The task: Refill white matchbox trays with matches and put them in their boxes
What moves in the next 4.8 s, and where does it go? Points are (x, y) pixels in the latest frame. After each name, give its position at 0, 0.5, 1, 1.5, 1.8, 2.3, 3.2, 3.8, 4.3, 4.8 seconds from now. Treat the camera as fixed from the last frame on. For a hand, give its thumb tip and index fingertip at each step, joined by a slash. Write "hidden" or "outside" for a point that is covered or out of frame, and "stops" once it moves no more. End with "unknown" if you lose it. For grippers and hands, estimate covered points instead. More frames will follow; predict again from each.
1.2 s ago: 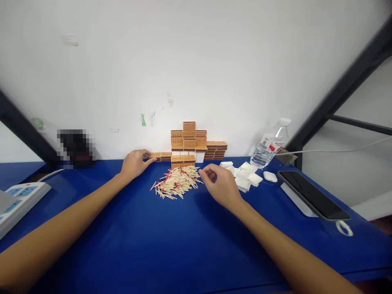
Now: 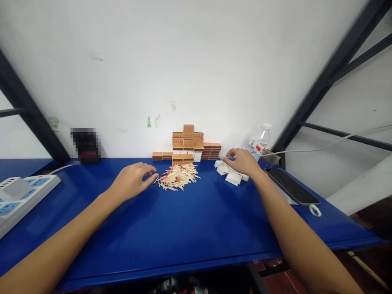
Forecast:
white matchbox tray: (220, 163) (220, 162) (216, 158) (179, 199) (180, 199) (180, 198) (182, 198) (180, 198) (180, 198) (179, 195)
small bunch of red-tipped matches: hidden hidden hidden hidden hidden hidden hidden (199, 179) (192, 176) (189, 179)
left hand: (156, 175)/(156, 174) (159, 179)/(158, 177) (159, 179)/(158, 178) (177, 214)/(177, 196) (176, 209)/(177, 196) (175, 205)/(175, 196) (177, 205)/(177, 195) (176, 205)/(176, 196) (176, 205)/(177, 196) (175, 202)/(175, 193)
right hand: (222, 158)/(227, 159) (214, 161)/(224, 157) (214, 159)/(218, 158) (177, 213)/(184, 198) (198, 173)/(202, 173) (203, 175)/(204, 178) (196, 177)/(200, 178) (200, 176)/(203, 180) (194, 176)/(195, 178) (189, 179)/(191, 181)

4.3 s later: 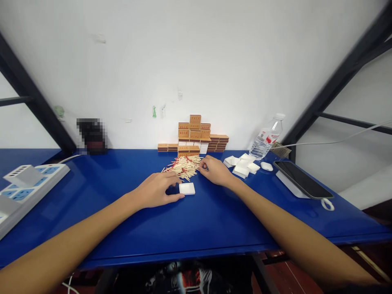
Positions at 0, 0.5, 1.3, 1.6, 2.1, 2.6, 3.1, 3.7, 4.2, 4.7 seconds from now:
small bunch of red-tipped matches: (198, 167) (195, 170) (185, 189) (185, 190) (185, 191) (185, 192) (186, 192) stops
right hand: (200, 168)/(201, 170) (196, 170)/(197, 173) (189, 188)/(188, 189) (187, 192)/(185, 192) (187, 192)/(185, 194) (187, 194)/(186, 195) (185, 193)/(186, 193) (211, 172)/(213, 172) (211, 167)/(213, 169) (211, 167)/(212, 170)

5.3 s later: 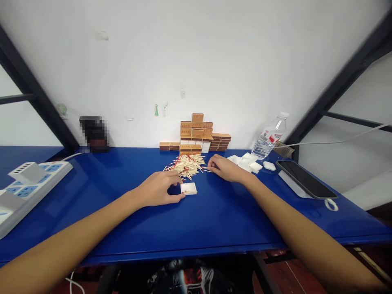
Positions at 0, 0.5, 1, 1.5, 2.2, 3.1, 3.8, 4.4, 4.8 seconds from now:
small bunch of red-tipped matches: (206, 168) (207, 168) (205, 170) (185, 178) (188, 189) hidden hidden hidden hidden
small bunch of red-tipped matches: hidden hidden hidden hidden hidden hidden (186, 175) (196, 173) (187, 184)
right hand: (209, 167)/(210, 169) (211, 167)/(213, 171) (209, 170)/(211, 173) (189, 180)/(193, 184) (192, 190)/(196, 189) (195, 176)/(197, 178) (188, 177)/(191, 177) (200, 173)/(202, 176) (191, 183)/(193, 186)

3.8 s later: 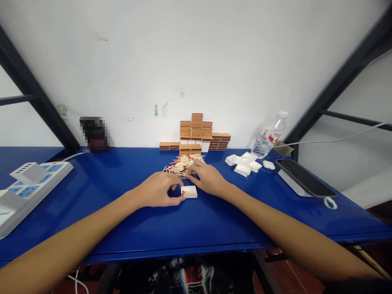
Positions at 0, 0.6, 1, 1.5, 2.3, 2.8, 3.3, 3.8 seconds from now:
small bunch of red-tipped matches: (186, 175) (196, 173) (187, 184) (186, 186) hidden hidden hidden hidden
small bunch of red-tipped matches: hidden hidden hidden hidden (191, 178) (187, 185) hidden hidden
right hand: (188, 176)/(191, 177) (200, 172)/(202, 175) (191, 182)/(193, 186) (191, 186)/(193, 189) (196, 177)/(197, 178) (191, 183)/(193, 186) (192, 173)/(196, 172) (194, 172)/(197, 173)

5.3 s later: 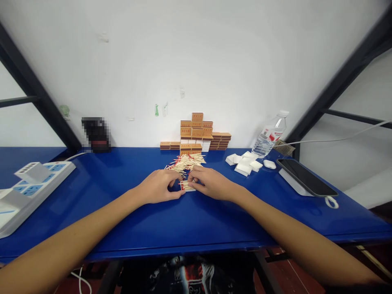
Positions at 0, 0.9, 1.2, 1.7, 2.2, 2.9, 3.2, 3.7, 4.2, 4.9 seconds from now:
small bunch of red-tipped matches: hidden hidden hidden hidden hidden hidden (194, 175) (195, 176) (219, 166) (189, 183)
right hand: (191, 183)/(191, 185) (195, 185)/(195, 185) (192, 185)/(192, 186) (194, 182)/(195, 184) (193, 182)/(194, 184) (202, 168)/(205, 171) (197, 177)/(200, 174) (202, 175)/(204, 178) (227, 164)/(225, 164) (193, 183)/(195, 183)

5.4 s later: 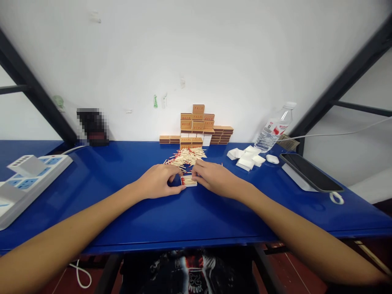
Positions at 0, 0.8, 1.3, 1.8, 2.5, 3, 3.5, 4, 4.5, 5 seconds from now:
red-tipped match: (213, 171) (213, 171) (213, 172) (211, 172) (188, 176) (209, 170) (190, 179) (189, 179) hidden hidden
right hand: (195, 177)/(196, 179) (220, 164)/(229, 168) (217, 170)/(221, 174) (216, 173)/(219, 174) (192, 178)/(193, 180) (215, 171)/(217, 172) (195, 179)/(197, 180) (194, 180)/(196, 182) (197, 172)/(198, 172) (197, 172)/(198, 174)

